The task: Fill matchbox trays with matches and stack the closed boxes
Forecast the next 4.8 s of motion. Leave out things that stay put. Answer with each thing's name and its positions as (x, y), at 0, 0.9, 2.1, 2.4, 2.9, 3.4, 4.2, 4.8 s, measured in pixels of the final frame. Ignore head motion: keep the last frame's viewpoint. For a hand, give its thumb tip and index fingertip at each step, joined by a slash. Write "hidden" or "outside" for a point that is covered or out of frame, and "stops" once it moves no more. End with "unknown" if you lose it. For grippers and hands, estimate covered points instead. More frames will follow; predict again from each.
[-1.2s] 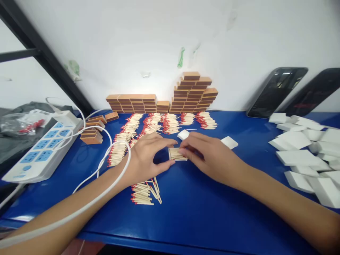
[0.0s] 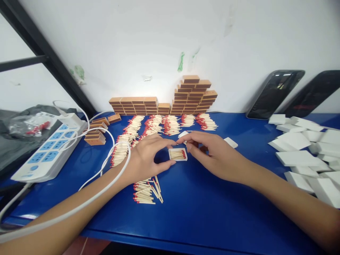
white matchbox tray with matches: (178, 154) (176, 151) (177, 153) (177, 155) (177, 157) (177, 153) (173, 146) (173, 149)
red-tipped matchstick: hidden hidden hidden hidden hidden hidden (179, 124) (179, 136)
left hand: (175, 160)/(178, 147) (172, 158)/(175, 141) (174, 159)/(177, 139) (175, 161)/(179, 142) (176, 163)/(179, 143) (174, 160)/(178, 139) (171, 151)/(172, 129) (175, 156)/(174, 130)
right hand: (187, 145)/(179, 147) (202, 137)/(197, 138) (187, 146)/(188, 149) (183, 154)/(184, 155) (178, 154)/(183, 157) (181, 147)/(182, 150) (179, 123)/(182, 124) (183, 138)/(182, 139)

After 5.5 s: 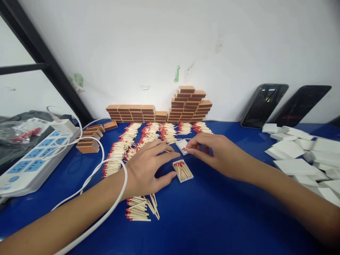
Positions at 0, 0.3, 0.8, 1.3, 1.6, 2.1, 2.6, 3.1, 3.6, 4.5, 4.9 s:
white matchbox tray with matches: (183, 171) (180, 166) (176, 166) (176, 165) (178, 165) (177, 167) (178, 168) (178, 166) (178, 167) (178, 164) (178, 163)
red-tipped matchstick: (185, 149) (186, 149) (174, 161) (174, 162) (177, 162) hidden hidden hidden hidden hidden hidden
few red-tipped matchsticks: hidden hidden hidden hidden hidden hidden hidden hidden (203, 137) (209, 139) (179, 160)
left hand: (176, 173)/(182, 158) (175, 172)/(176, 168) (174, 174)/(176, 152) (173, 172)/(176, 146) (174, 172)/(177, 147) (174, 173)/(177, 148) (174, 174)/(178, 149) (172, 171)/(176, 149) (173, 173)/(179, 151) (173, 169)/(176, 145) (175, 171)/(178, 145)
right hand: (188, 151)/(188, 155) (190, 150)/(190, 155) (179, 163)/(176, 165) (178, 164)/(177, 164) (183, 161)/(184, 163) (182, 166)/(182, 168) (181, 160)/(179, 164) (205, 134)/(204, 136) (204, 140)/(207, 139) (203, 138)/(210, 142) (182, 161)/(184, 164)

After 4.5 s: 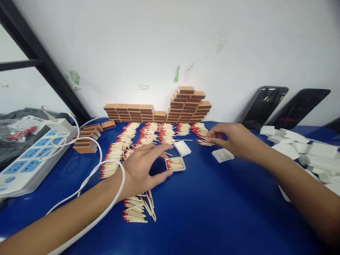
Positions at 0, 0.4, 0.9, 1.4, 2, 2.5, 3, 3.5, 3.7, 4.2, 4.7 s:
white matchbox tray with matches: (175, 164) (176, 164) (176, 165) (177, 163) (174, 161) (175, 161) (173, 164) (173, 163) (170, 165) (168, 162) (166, 150)
few red-tipped matchsticks: (207, 138) (177, 160) (176, 161) (176, 161) hidden hidden hidden hidden hidden hidden hidden
red-tipped matchstick: hidden hidden hidden hidden (188, 140) (190, 144) (193, 149) (195, 153) stops
left hand: (171, 169)/(174, 146) (173, 171)/(176, 145) (173, 173)/(177, 148) (173, 170)/(176, 145) (170, 167)/(172, 149) (171, 168)/(172, 142) (172, 171)/(172, 162) (167, 171)/(171, 151) (165, 173)/(171, 153) (162, 167)/(168, 149) (160, 156)/(165, 138)
right hand: (202, 137)/(209, 141) (180, 161)/(182, 164) (180, 162)/(180, 164) (180, 159)/(174, 161) (193, 140)/(192, 145) (182, 152)/(181, 150) (181, 160)/(180, 165) (212, 124)/(215, 130) (206, 128)/(209, 135) (174, 109)/(175, 110) (188, 85)/(184, 87)

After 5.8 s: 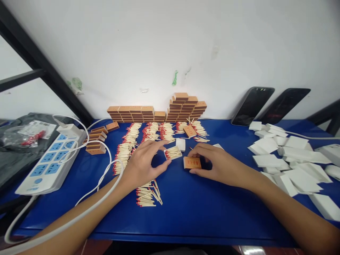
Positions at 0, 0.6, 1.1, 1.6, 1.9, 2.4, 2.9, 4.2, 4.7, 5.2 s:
white matchbox tray with matches: (173, 153) (173, 158) (177, 164) (175, 164) hidden hidden hidden hidden hidden hidden
orange matchbox sleeve: (192, 163) (189, 157) (186, 161) (184, 164) (168, 123) (158, 110) (158, 108) (146, 107) (139, 117) (139, 119)
left hand: (168, 160)/(170, 142) (171, 164)/(177, 155) (177, 173)/(180, 152) (179, 174)/(175, 148) (164, 154)/(167, 146) (165, 157)/(169, 152) (166, 160)/(170, 154) (129, 121)/(128, 117) (136, 124)/(134, 118) (135, 124)/(136, 124)
right hand: (192, 170)/(190, 161) (189, 164)/(184, 152) (187, 170)/(183, 154) (185, 173)/(179, 156) (167, 129)/(164, 123) (159, 114)/(159, 112) (160, 114)/(158, 110) (143, 109)/(142, 109) (139, 120)/(128, 118) (138, 127)/(127, 119)

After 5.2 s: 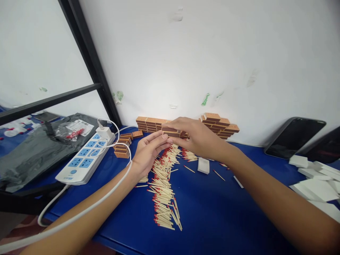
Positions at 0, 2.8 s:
left hand: (168, 135)/(167, 135) (153, 128)/(145, 121)
right hand: (170, 138)/(160, 129) (184, 128)/(182, 128)

